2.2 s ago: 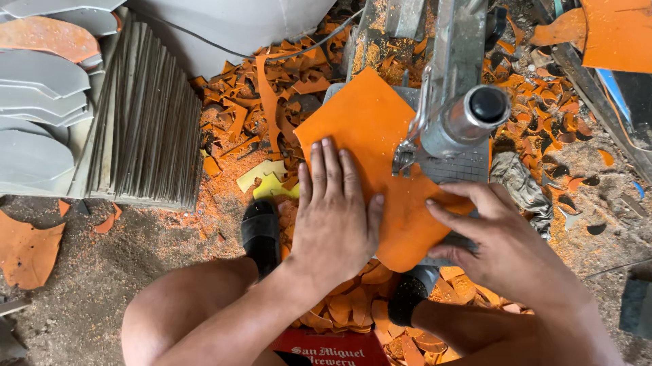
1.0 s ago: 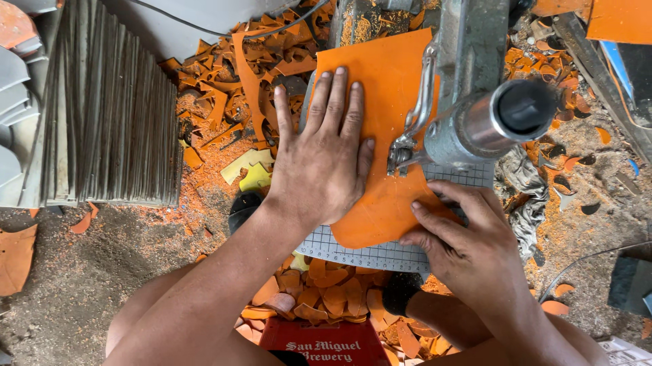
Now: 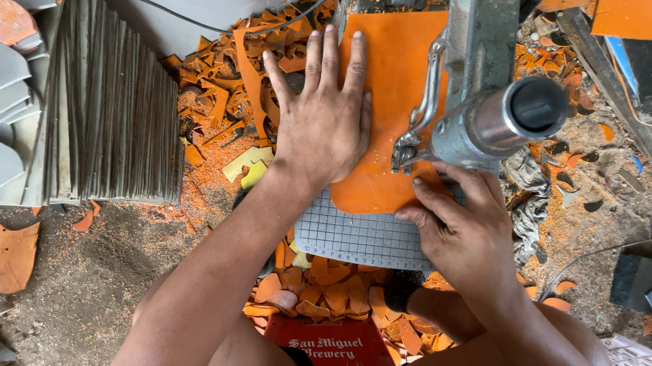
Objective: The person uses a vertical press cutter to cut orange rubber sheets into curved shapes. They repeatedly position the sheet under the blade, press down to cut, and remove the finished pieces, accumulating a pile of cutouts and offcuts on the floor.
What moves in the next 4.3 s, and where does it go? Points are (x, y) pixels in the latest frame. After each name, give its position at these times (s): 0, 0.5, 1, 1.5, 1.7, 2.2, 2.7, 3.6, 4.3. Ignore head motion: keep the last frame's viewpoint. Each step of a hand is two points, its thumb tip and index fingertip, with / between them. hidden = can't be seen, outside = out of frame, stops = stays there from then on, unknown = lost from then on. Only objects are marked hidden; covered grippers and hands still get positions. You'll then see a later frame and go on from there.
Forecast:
large orange rubber sheet: (392, 112) (392, 111) (380, 118) (386, 125) (376, 107) (363, 68) (378, 77) outside (481, 118)
left hand: (360, 98)/(350, 33) (359, 87)/(354, 27) (342, 170)/(326, 143) (391, 260)/(361, 207) (391, 260)/(349, 196) (383, 247)/(331, 173) (382, 224)/(336, 163) (331, 153)/(279, 65) (385, 178)/(368, 129)
right hand: (401, 213)/(415, 186) (396, 206)/(412, 181) (422, 211)/(433, 181) (423, 212)/(425, 196) (418, 204)/(418, 186) (429, 184)/(414, 162) (416, 181)/(414, 163) (375, 150)/(388, 122) (403, 192)/(415, 176)

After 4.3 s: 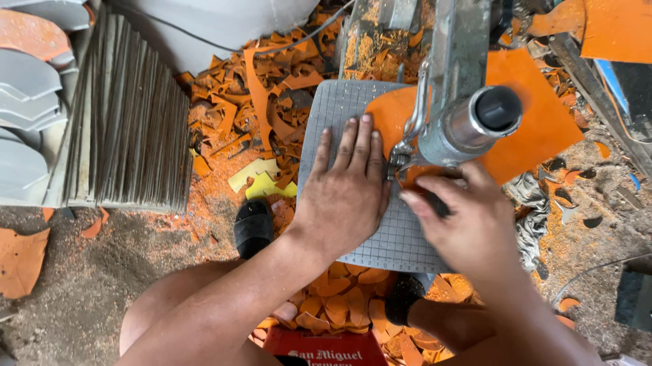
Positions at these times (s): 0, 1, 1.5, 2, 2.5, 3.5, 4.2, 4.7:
large orange rubber sheet: (489, 122) (500, 139) (510, 178) (508, 194) (504, 213) (507, 211) (494, 176) (499, 163)
left hand: (390, 185)/(372, 135) (410, 258)/(404, 208) (398, 235)/(389, 198) (374, 214)/(375, 203) (368, 209)/(373, 193) (365, 195)/(378, 178) (365, 156)/(379, 125) (354, 149)/(369, 106)
right hand: (409, 200)/(421, 182) (420, 205)/(427, 154) (411, 210)/(437, 162) (421, 211)/(428, 167) (413, 206)/(422, 173) (416, 191)/(424, 176) (433, 169)/(433, 156) (537, 128)/(519, 138)

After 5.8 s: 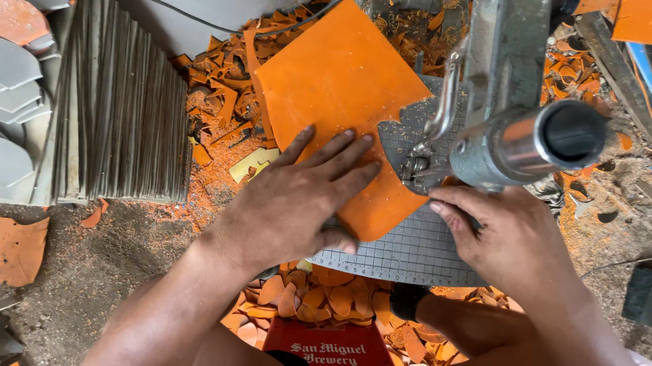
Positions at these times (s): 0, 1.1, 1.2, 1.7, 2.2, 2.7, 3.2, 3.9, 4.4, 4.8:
large orange rubber sheet: (341, 117) (383, 85) (383, 85) (376, 85) (353, 87) (330, 99) (307, 107) (280, 148) (300, 266) (314, 257)
left hand: (352, 251)/(377, 161) (345, 195)/(374, 162) (345, 195)/(374, 160) (347, 202)/(375, 161) (348, 215)/(376, 167) (358, 232)/(393, 172) (372, 237)/(387, 174) (387, 226)/(378, 162) (379, 314)/(370, 228) (341, 352)/(375, 281)
right hand: (434, 214)/(434, 192) (429, 198)/(436, 185) (430, 199)/(435, 185) (432, 187)/(449, 167) (454, 167)/(453, 155) (453, 165)/(450, 147) (453, 152)/(453, 135) (490, 134)/(505, 110) (421, 271)/(420, 231) (428, 264)/(421, 256)

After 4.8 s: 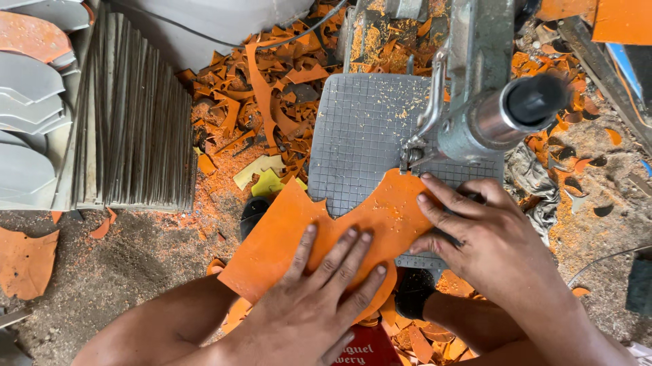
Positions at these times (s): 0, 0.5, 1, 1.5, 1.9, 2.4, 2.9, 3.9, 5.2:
large orange rubber sheet: (321, 249) (327, 246) (325, 245) (325, 239) (330, 237) (331, 232) (336, 224) (342, 219) (366, 223)
left hand: (350, 337)/(379, 267) (345, 330)/(378, 269) (341, 323)/(376, 265) (348, 315)/(377, 260) (361, 323)/(384, 260) (363, 316)/(390, 254) (373, 301)/(395, 246) (390, 296)/(405, 234) (359, 280)/(382, 224)
right hand: (427, 251)/(420, 244) (422, 251)/(426, 204) (421, 244)/(423, 199) (427, 234)/(422, 196) (429, 224)/(424, 202) (428, 218)/(428, 184) (429, 207)/(431, 173) (435, 192)/(432, 163) (421, 232)/(431, 199)

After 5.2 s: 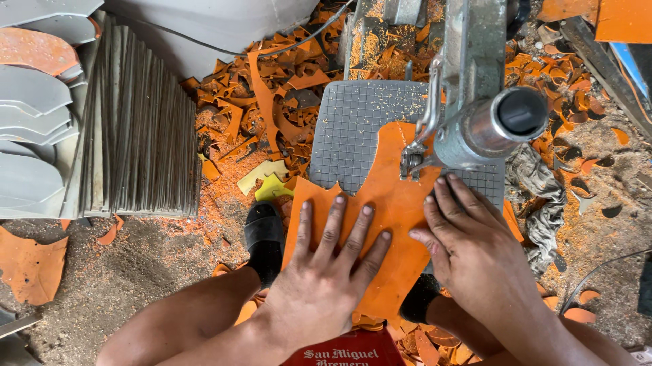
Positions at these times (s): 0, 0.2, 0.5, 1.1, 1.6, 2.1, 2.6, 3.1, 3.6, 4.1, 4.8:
large orange rubber sheet: (367, 229) (372, 225) (380, 222) (392, 213) (399, 208) (404, 220) (418, 215) (449, 205) (461, 190) (460, 180) (462, 164)
left hand: (360, 287)/(383, 230) (367, 281)/(387, 229) (389, 278)/(398, 225) (428, 267)/(424, 217) (462, 273)/(447, 210) (360, 226)/(360, 180) (365, 226)/(364, 184) (374, 184)/(376, 148) (371, 169)/(380, 136) (381, 161)/(394, 132) (390, 148)/(391, 108)
right hand: (423, 238)/(433, 203) (430, 232)/(434, 198) (440, 219)/(433, 190) (447, 187)/(432, 175) (451, 163)/(447, 150) (413, 229)/(432, 185) (441, 200)/(442, 167) (488, 129)/(493, 102) (433, 191)/(446, 154) (440, 171)/(439, 156) (448, 166)/(442, 151)

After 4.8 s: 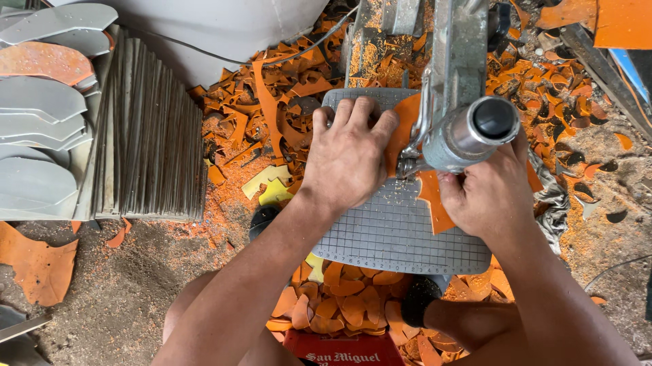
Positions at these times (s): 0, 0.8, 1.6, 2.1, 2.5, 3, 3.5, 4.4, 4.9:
large orange rubber sheet: (458, 168) (495, 139) (517, 136) (519, 139) (519, 141) (506, 178) (406, 251) (351, 225) (351, 216)
small curved orange rubber cutout: hidden (348, 161) (335, 170) (357, 259) (371, 360) hidden hidden hidden hidden
left hand: (388, 152)/(388, 114) (341, 189)/(311, 141) (315, 189)/(293, 185) (332, 258)/(311, 258) outside/(364, 345) (397, 357)/(374, 329) (434, 352)/(421, 255) (419, 310)/(383, 217) (416, 297)/(385, 205)
right hand: (444, 169)/(438, 155) (506, 123)/(537, 117) (538, 122)/(568, 112) (538, 121)/(564, 110) (543, 127)/(570, 122) (553, 173)/(581, 160) (472, 312)/(469, 311) (442, 216)/(440, 193) (442, 207)/(440, 187)

